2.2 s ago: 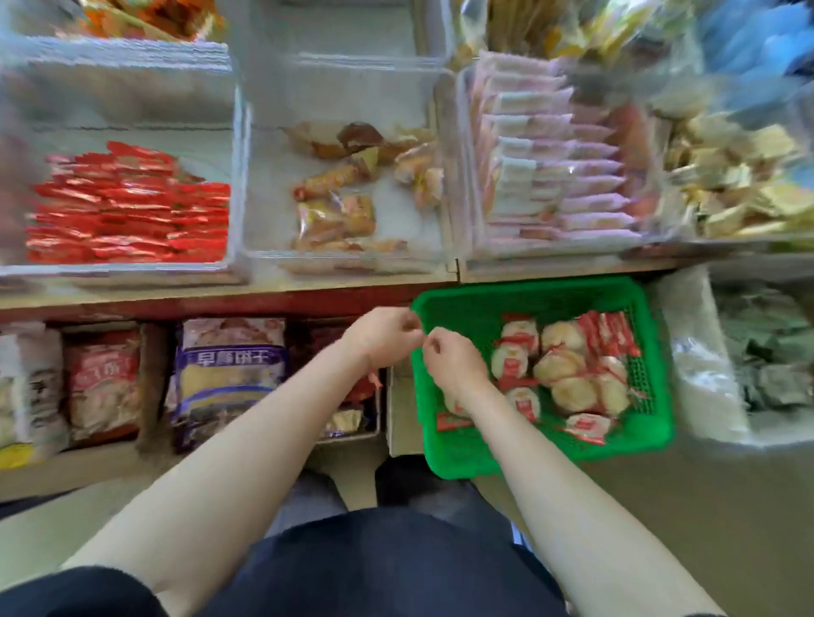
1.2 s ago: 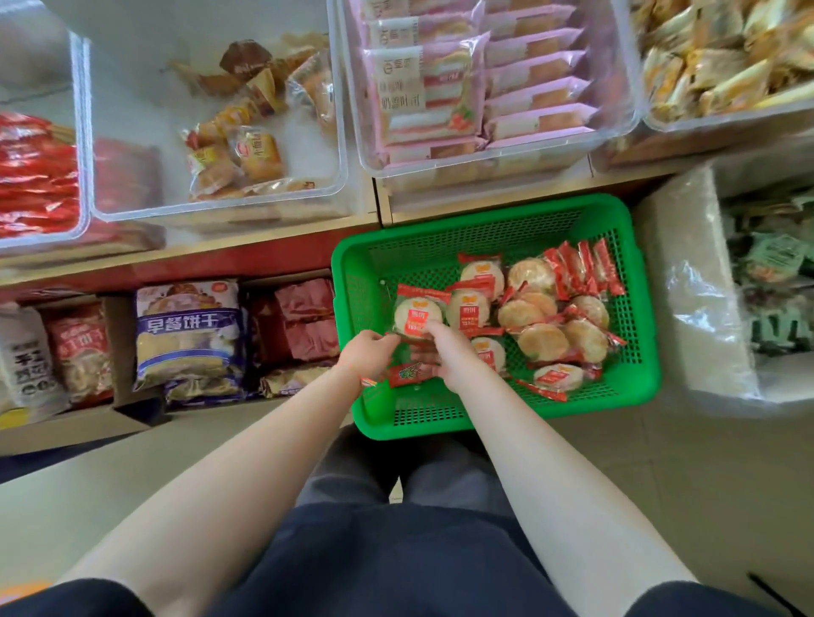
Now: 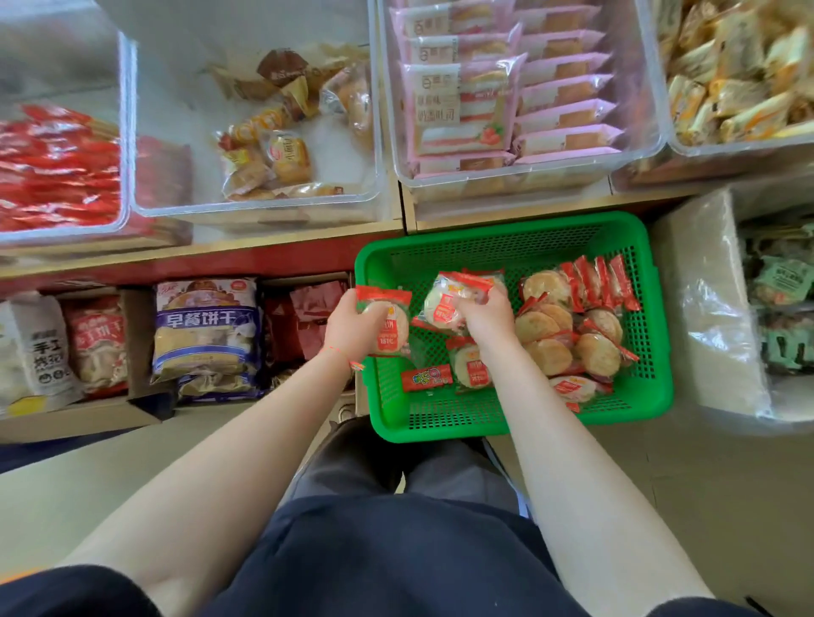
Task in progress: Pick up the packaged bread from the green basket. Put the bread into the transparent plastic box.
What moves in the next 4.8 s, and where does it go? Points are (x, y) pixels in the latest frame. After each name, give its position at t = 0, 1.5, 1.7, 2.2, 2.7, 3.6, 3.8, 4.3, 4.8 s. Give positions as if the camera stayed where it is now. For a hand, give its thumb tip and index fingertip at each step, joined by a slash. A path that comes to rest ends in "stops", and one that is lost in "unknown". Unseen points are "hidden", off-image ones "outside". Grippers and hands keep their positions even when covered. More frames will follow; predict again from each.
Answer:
round bread in red-edged wrapper: (385, 326) outside outside outside (28, 99) hidden hidden hidden hidden
round bread in red-edged wrapper: (450, 303) outside (35, 114) (36, 125) hidden hidden hidden hidden hidden
left hand: (381, 306)/(379, 301) outside outside outside outside outside outside outside outside
right hand: (455, 299)/(466, 289) (26, 74)/(22, 62) (82, 91)/(80, 91) outside (87, 83)/(80, 82) (1, 129)/(113, 117) outside/(47, 68) outside/(60, 132) outside

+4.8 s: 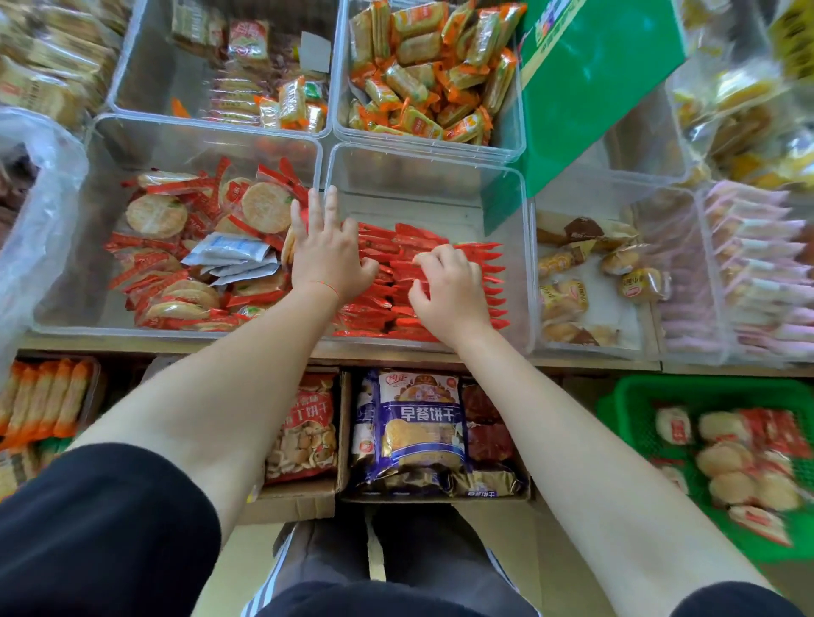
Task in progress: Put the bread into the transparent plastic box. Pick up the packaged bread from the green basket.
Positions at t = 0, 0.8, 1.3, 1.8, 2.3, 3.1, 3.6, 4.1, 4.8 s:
round bread in red-edged wrapper: (672, 477) (672, 477) (656, 481) (664, 464) (650, 459) (636, 447) (347, 362) (341, 175) (365, 177)
round bread in red-edged wrapper: (673, 425) (673, 425) (673, 425) (673, 425) (669, 421) (660, 439) (437, 362) (418, 202) (373, 222)
left hand: (370, 260)/(344, 238) (683, 482)/(677, 485) (673, 502)/(670, 507) (678, 459)/(669, 458) (661, 455)/(647, 450) (661, 426)/(654, 429) (332, 340)/(345, 344) (322, 194)/(324, 177) (343, 186)/(337, 191)
right hand: (417, 281)/(418, 263) (684, 483)/(686, 462) (666, 482)/(675, 481) (702, 444)/(689, 432) (672, 429)/(684, 423) (677, 440)/(668, 438) (440, 344)/(430, 340) (422, 209)/(437, 203) (385, 222)/(383, 225)

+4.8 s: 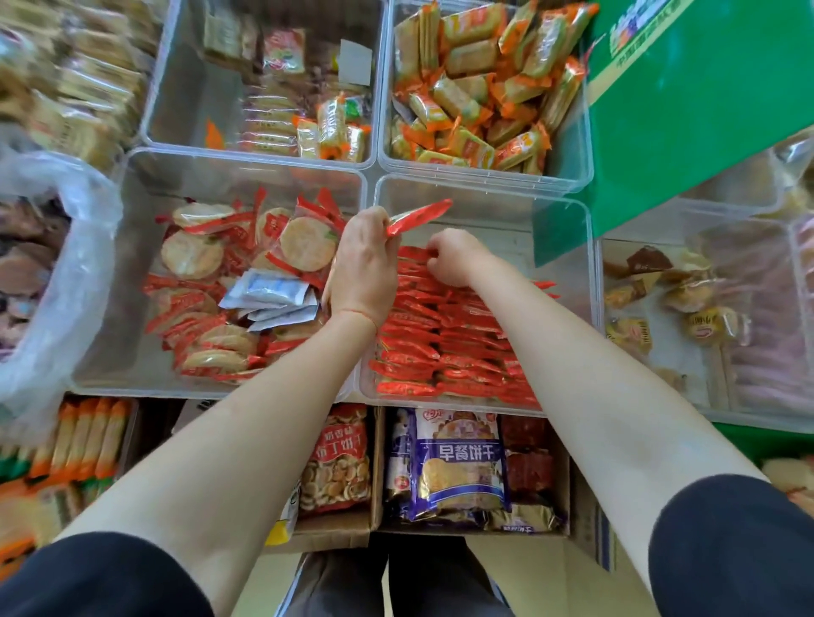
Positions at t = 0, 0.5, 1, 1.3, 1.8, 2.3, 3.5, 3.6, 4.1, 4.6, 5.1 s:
round bread in red-edged wrapper: (415, 219) (446, 210) (408, 243) (417, 243) (417, 243) hidden hidden hidden hidden hidden hidden
round bread in red-edged wrapper: (786, 513) (786, 513) (786, 513) (786, 513) (786, 513) (786, 513) (707, 511) (698, 512) (693, 518) (663, 514) (519, 490)
round bread in red-edged wrapper: (788, 537) (788, 537) (788, 537) (788, 537) (788, 537) (788, 537) (788, 537) (788, 537) (723, 520) (779, 526) (618, 512)
left hand: (391, 230)/(383, 233) (382, 240)/(381, 215) (377, 250)/(382, 217) (380, 250)/(384, 220) (609, 361)/(584, 357) (785, 529)/(784, 535) outside/(770, 514) (786, 521)/(757, 513) (779, 513)/(760, 522) (741, 510)/(739, 515) (559, 526)/(550, 505)
right hand: (431, 259)/(427, 258) (457, 216)/(454, 197) (419, 237)/(408, 234) (437, 254)/(434, 232) (608, 403)/(591, 402) (792, 518)/(790, 500) (806, 533)/(789, 531) (796, 523)/(781, 513) (743, 552)/(731, 511) outside/(777, 502) (638, 536)/(607, 520)

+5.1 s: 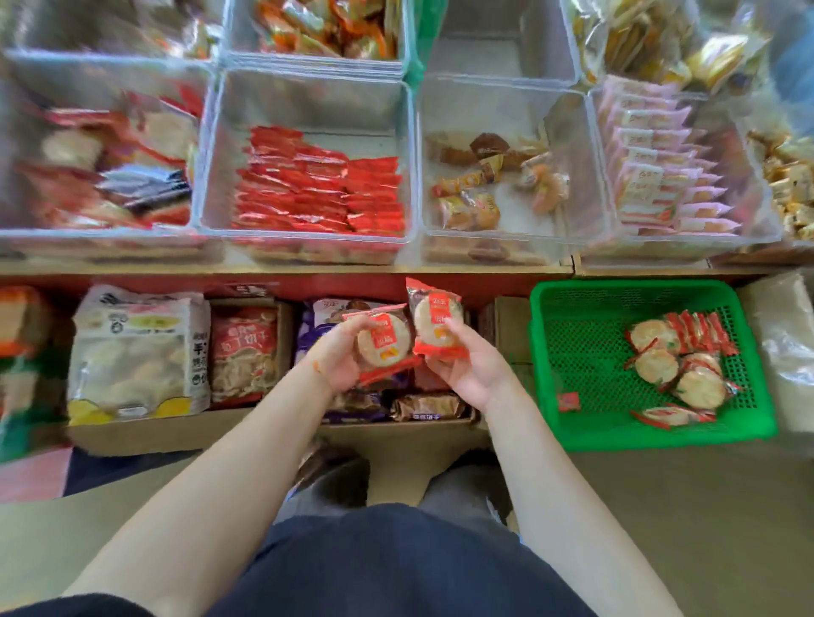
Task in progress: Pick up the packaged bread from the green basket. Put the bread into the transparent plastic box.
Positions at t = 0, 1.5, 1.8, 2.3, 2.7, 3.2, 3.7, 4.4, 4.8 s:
round bread in red-edged wrapper: (383, 340) (265, 111) (267, 114) (268, 115) (273, 112) (335, 111) (339, 156) hidden hidden
round bread in red-edged wrapper: (438, 318) (327, 102) (309, 127) (306, 144) hidden hidden hidden hidden hidden
left hand: (382, 327)/(389, 326) (248, 108)/(234, 118) (248, 112)/(237, 120) (248, 112)/(236, 119) (253, 105)/(239, 110) (251, 121)/(241, 110) (253, 121)/(243, 113) (256, 121)/(244, 113) (296, 156)/(288, 155)
right hand: (443, 322)/(425, 321) (335, 108)/(333, 99) (321, 125)/(316, 118) (318, 130)/(325, 137) (266, 100)/(265, 89) (321, 90)/(321, 70) (322, 123)/(326, 132) (305, 120)/(317, 103) (330, 199)/(327, 198)

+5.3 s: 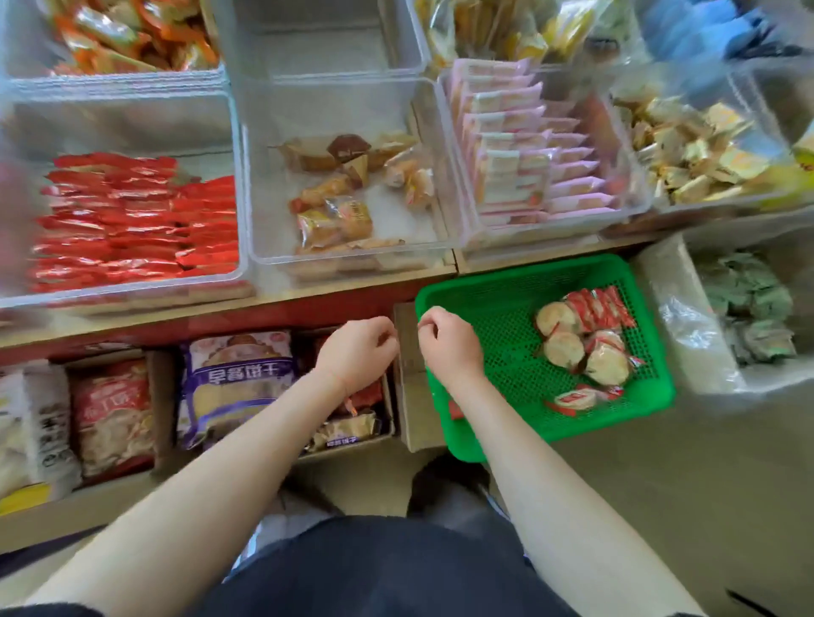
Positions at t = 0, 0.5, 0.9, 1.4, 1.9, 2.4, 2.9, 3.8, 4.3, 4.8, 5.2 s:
round bread in red-edged wrapper: (579, 399) (578, 380) (569, 357) (545, 365) (521, 359) (243, 385) (87, 320) (30, 172) (34, 169) (168, 145) (156, 160)
round bread in red-edged wrapper: (563, 349) (563, 349) (563, 349) (552, 374) (527, 370) (327, 351) (181, 268) (195, 173) (186, 156) hidden hidden
left hand: (393, 335)/(396, 338) (530, 391)/(530, 399) (588, 356)/(554, 359) (535, 364)/(529, 366) (507, 358)/(509, 356) (257, 369)/(276, 366) (113, 302)/(133, 304) (66, 202)/(47, 214) (47, 193)/(44, 206) (61, 203)/(59, 201) (54, 204)/(61, 205)
right hand: (428, 328)/(422, 330) (574, 400)/(572, 376) (564, 382)/(551, 371) (559, 382)/(561, 352) (519, 388)/(535, 358) (329, 322)/(296, 336) (175, 268)/(167, 258) (217, 173)/(215, 160) (79, 166)/(87, 153) (194, 137)/(195, 140) (182, 158)/(178, 145)

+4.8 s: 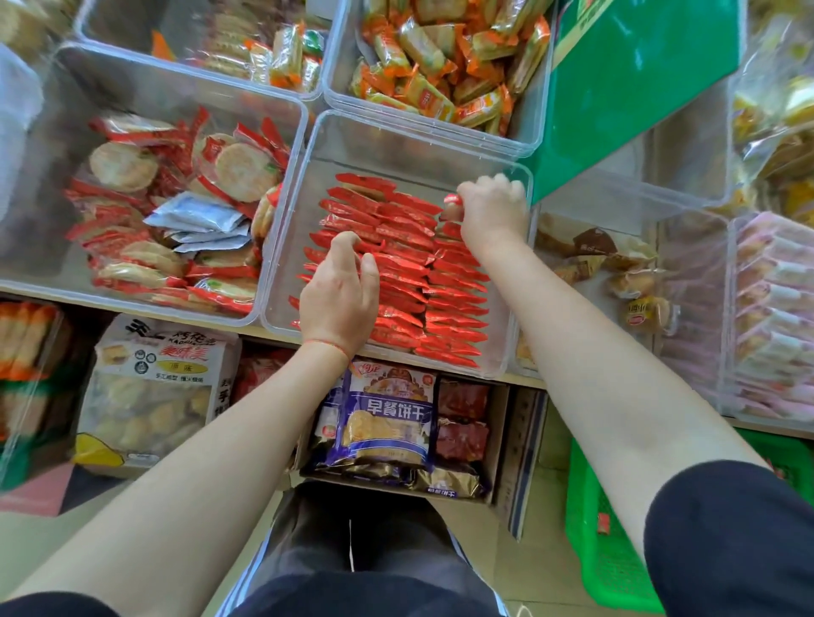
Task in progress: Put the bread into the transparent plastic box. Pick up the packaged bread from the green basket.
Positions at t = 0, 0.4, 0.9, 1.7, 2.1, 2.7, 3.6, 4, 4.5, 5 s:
round bread in red-edged wrapper: (455, 206) (448, 224) (509, 258) hidden hidden hidden hidden hidden hidden hidden
round bread in red-edged wrapper: (742, 546) (742, 546) (742, 546) (750, 537) (736, 518) (693, 533) (655, 526) (616, 495) (412, 460) (373, 453)
round bread in red-edged wrapper: (742, 518) (742, 518) (742, 518) (742, 518) (746, 519) (751, 519) (685, 528) (668, 499) (471, 463) (436, 426)
left hand: (366, 254)/(355, 243) (362, 254)/(358, 249) (511, 339)/(505, 351) (688, 535)/(676, 536) (692, 537)/(682, 539) (741, 529)/(704, 517) (684, 518)/(670, 509) (641, 482)/(635, 476) (423, 441)/(435, 446) (366, 438)/(369, 440)
right hand: (475, 200)/(468, 197) (463, 224)/(456, 202) (543, 371)/(533, 378) (742, 540)/(765, 521) (742, 537)/(742, 514) (756, 532)/(771, 517) (716, 536)/(704, 531) (711, 520)/(696, 516) (483, 488)/(481, 496) (435, 455)/(427, 427)

